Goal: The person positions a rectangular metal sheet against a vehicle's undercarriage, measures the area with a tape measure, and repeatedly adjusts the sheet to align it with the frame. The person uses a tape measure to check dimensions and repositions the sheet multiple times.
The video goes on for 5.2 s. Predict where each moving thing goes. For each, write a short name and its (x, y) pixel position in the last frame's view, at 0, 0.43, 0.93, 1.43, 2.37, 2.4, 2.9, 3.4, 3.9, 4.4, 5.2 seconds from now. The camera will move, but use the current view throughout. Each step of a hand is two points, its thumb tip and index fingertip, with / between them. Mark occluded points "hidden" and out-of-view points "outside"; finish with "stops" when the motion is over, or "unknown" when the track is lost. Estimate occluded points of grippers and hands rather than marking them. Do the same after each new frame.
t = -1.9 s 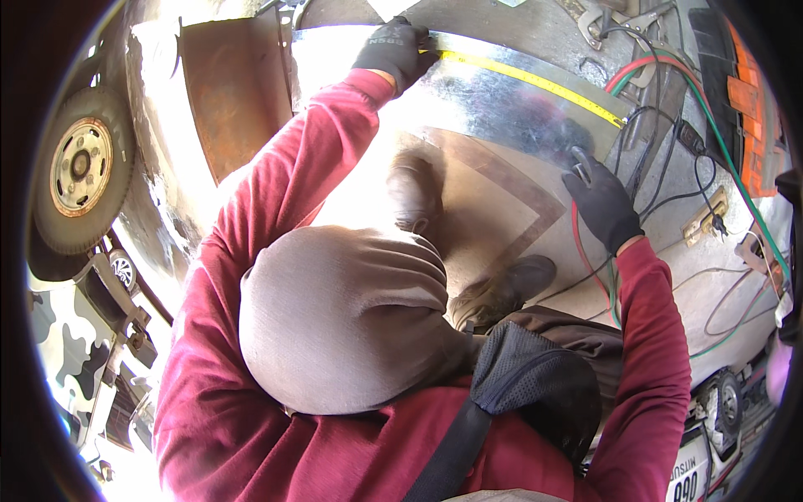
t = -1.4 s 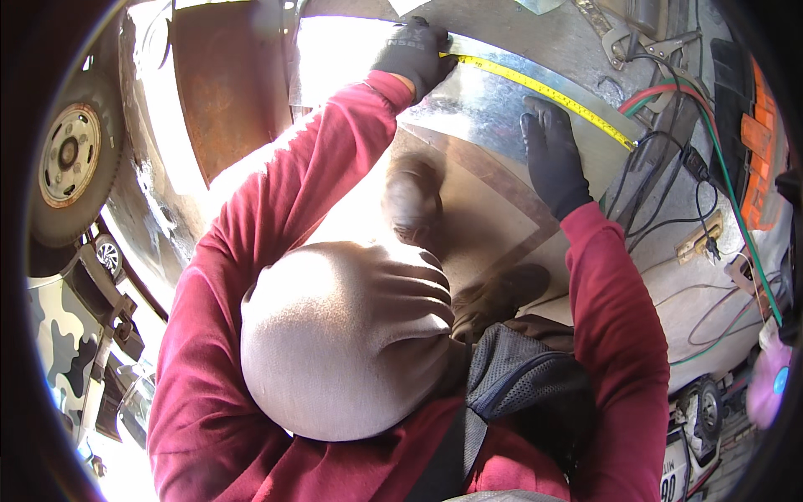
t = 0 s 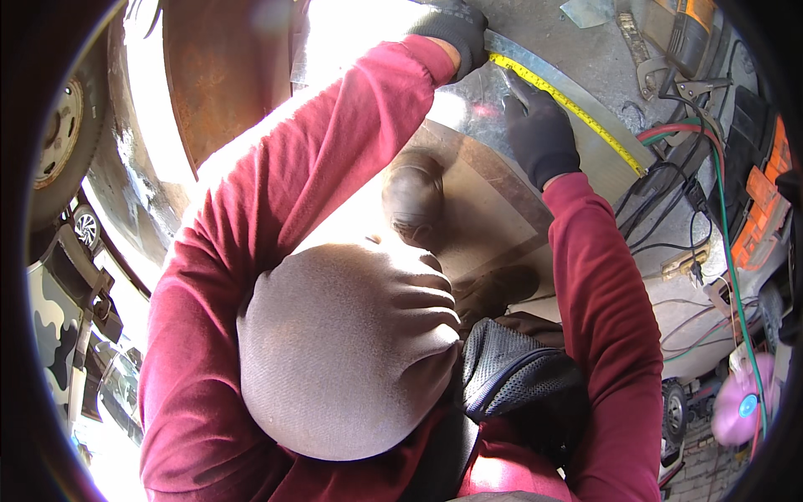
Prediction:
yellow tape measure: (496, 59) (495, 58) (495, 59) (494, 59) (494, 62) (494, 63) (494, 58) (496, 58) (494, 57) (486, 53) (450, 115)
thin metal scriber: (508, 84) (509, 85) (509, 84) (508, 83) (506, 86) (506, 87) (516, 90) (512, 83) (539, 179) (553, 272) (539, 261)
left hand: (481, 44)/(466, 39) (483, 42)/(468, 40) (482, 43)/(466, 39) (482, 45)/(467, 40) (480, 52)/(464, 46) (481, 50)/(464, 45) (482, 54)/(472, 42) (482, 51)/(472, 36) (483, 52)/(474, 35) (479, 48)/(468, 33) (437, 116)/(438, 98)
right hand: (510, 97)/(513, 76) (511, 96)/(520, 90) (510, 95)/(512, 75) (510, 95)/(513, 75) (503, 99)/(509, 75) (502, 98)/(509, 77) (517, 102)/(524, 87) (513, 94)/(521, 81) (511, 100)/(522, 99) (559, 279)/(556, 263) (546, 276)/(547, 253)

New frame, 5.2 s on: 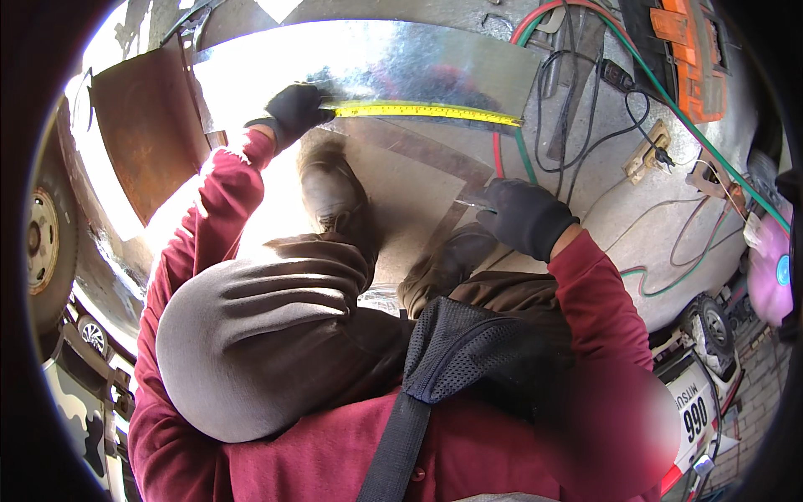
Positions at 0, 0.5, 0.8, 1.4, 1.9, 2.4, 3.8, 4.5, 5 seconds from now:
yellow tape measure: (341, 110) (336, 111) (337, 110) (338, 111) (348, 107) (349, 107) (350, 107) (335, 60) (334, 60)
thin metal scriber: (472, 205) (476, 199) (511, 170) (467, 157) (422, 147) (371, 122) (365, 120) (369, 118) (371, 116)
left hand: (329, 115)/(327, 101) (324, 116)/(319, 101) (327, 115)/(322, 101) (327, 114)/(322, 100) (338, 107)/(331, 102) (339, 108)/(332, 99) (338, 105)/(332, 98) (338, 72)/(328, 91) (336, 69)/(327, 92)
right hand: (483, 216)/(478, 195) (489, 207)/(484, 191) (513, 177)/(507, 165) (532, 170)/(527, 160) (435, 161)/(427, 142) (373, 133)/(375, 113) (370, 129)/(372, 113) (384, 68)/(390, 59) (375, 118)/(374, 104)

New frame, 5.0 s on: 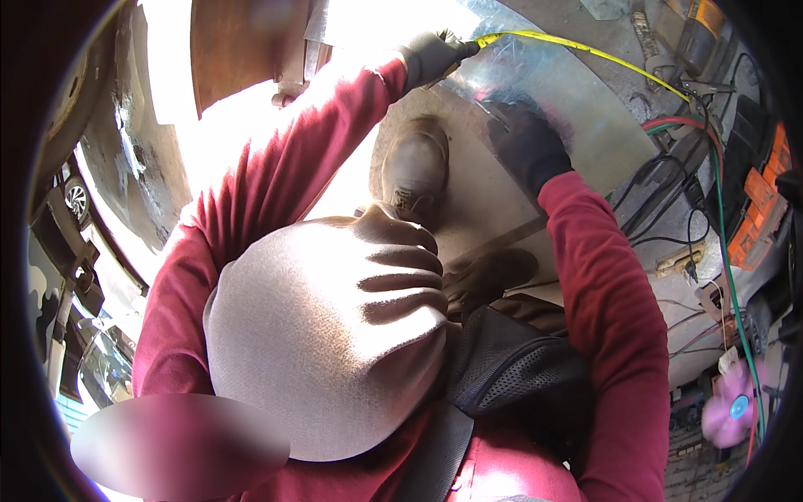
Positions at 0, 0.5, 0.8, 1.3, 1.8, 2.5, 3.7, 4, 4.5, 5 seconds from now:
galvanized metal sheet: (504, 69) (504, 69) (504, 69) (504, 69) (504, 69) (504, 69) (498, 60) (494, 62) (326, 74) (292, 78)
yellow tape measure: (483, 41) (482, 42) (475, 29) (461, 25) (449, 19) (495, 113) hidden hidden (351, 156) (351, 156)
left hand: (481, 51)/(458, 67) (481, 50)/(460, 66) (469, 44)/(455, 62) (456, 34)/(449, 64) (458, 34)/(447, 56) (481, 115)/(478, 110) (370, 23)/(386, 30) (406, 65)/(420, 91) (193, 184)/(191, 166) (205, 215)/(216, 194)
right hand: (497, 120)/(496, 104) (495, 120)/(493, 105) (493, 116)/(496, 109) (501, 115)/(497, 104) (494, 70)/(498, 68) (631, 318)/(632, 295) (676, 317)/(688, 299) (678, 306)/(688, 285) (675, 281)/(683, 264) (678, 284)/(687, 265)

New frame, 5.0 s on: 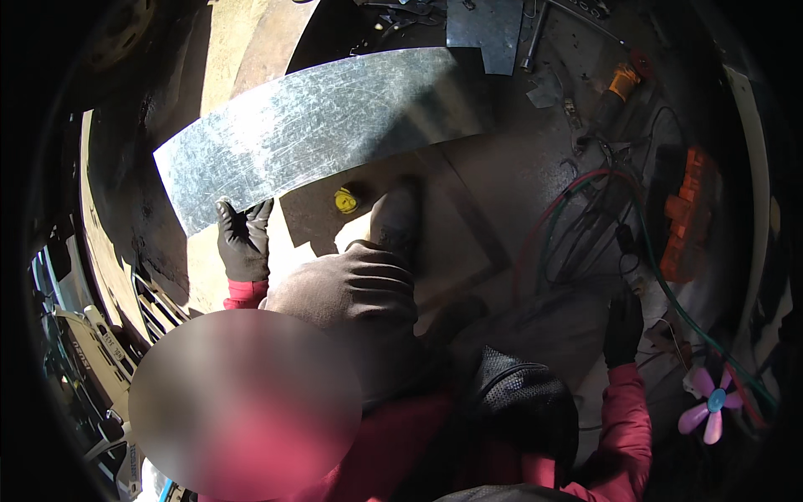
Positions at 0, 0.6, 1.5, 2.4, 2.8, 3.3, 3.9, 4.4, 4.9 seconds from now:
galvanized metal sheet: (320, 125) (413, 136) (438, 135) (432, 110) (400, 98) (429, 120) (448, 129) stops
thin metal scriber: hidden (548, 245) (481, 250) (512, 263) hidden hidden hidden hidden hidden
steel L-shaped square: (470, 213) (470, 213) (463, 212) (467, 189) (606, 193) (588, 195) (582, 196) (572, 196) (573, 182)
left hand: (218, 208)/(233, 195) (308, 220)/(331, 214) (350, 189)/(364, 205) (303, 190)/(318, 202) (312, 176)/(327, 183) (366, 189)/(387, 203) (376, 234)/(367, 219) (455, 294)/(450, 301) (404, 262)/(397, 245)
right hand: (617, 302)/(623, 286) (555, 258)/(551, 245) (479, 256)/(493, 244) (501, 273)/(506, 269) (580, 301)/(576, 300) (572, 293)/(572, 294) (572, 283)/(571, 279) stops

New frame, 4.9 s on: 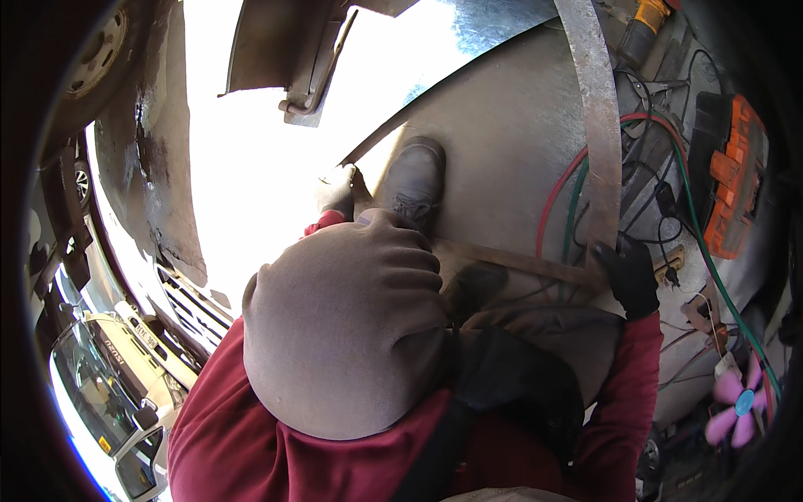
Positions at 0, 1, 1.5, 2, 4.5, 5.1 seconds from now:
galvanized metal sheet: (395, 65) (396, 59) (395, 90) (409, 97) stops
steel L-shaped square: (602, 125) (619, 145) (612, 154) (649, 146) (153, 309) (440, 132)
left hand: (390, 232)/(381, 212) (317, 146)/(322, 155) (350, 185)/(352, 195) (371, 185)/(361, 168) (132, 282)/(137, 229) (357, 146)/(359, 157)
right hand: (600, 247)/(599, 242) (605, 258)/(605, 252) (605, 248)/(607, 240) (640, 257)/(645, 243) (355, 146)/outside (483, 178)/(486, 132)

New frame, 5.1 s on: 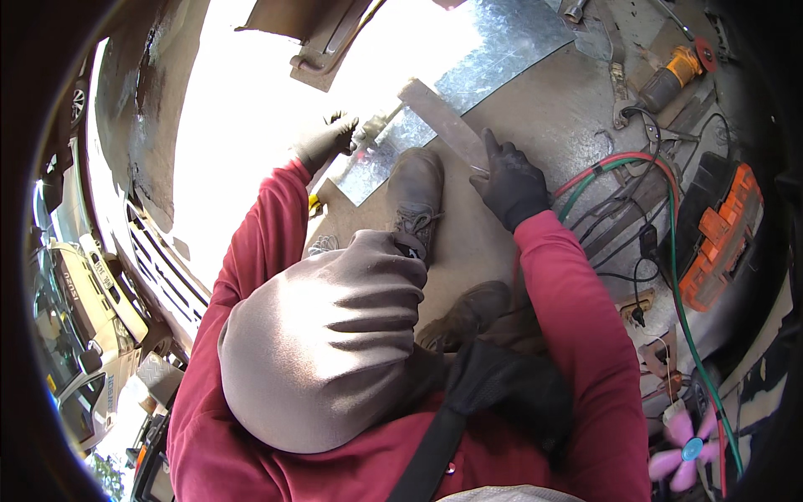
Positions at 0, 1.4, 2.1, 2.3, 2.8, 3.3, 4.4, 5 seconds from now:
thin metal scriber: (478, 171) (474, 178) (482, 188) stops
left hand: (358, 117)/(356, 128) (354, 120)/(344, 102) stops
right hand: (477, 178)/(491, 134) (475, 179)/(492, 146) (483, 186)/(496, 154) (483, 185)/(496, 154) (482, 186)/(496, 157) stops

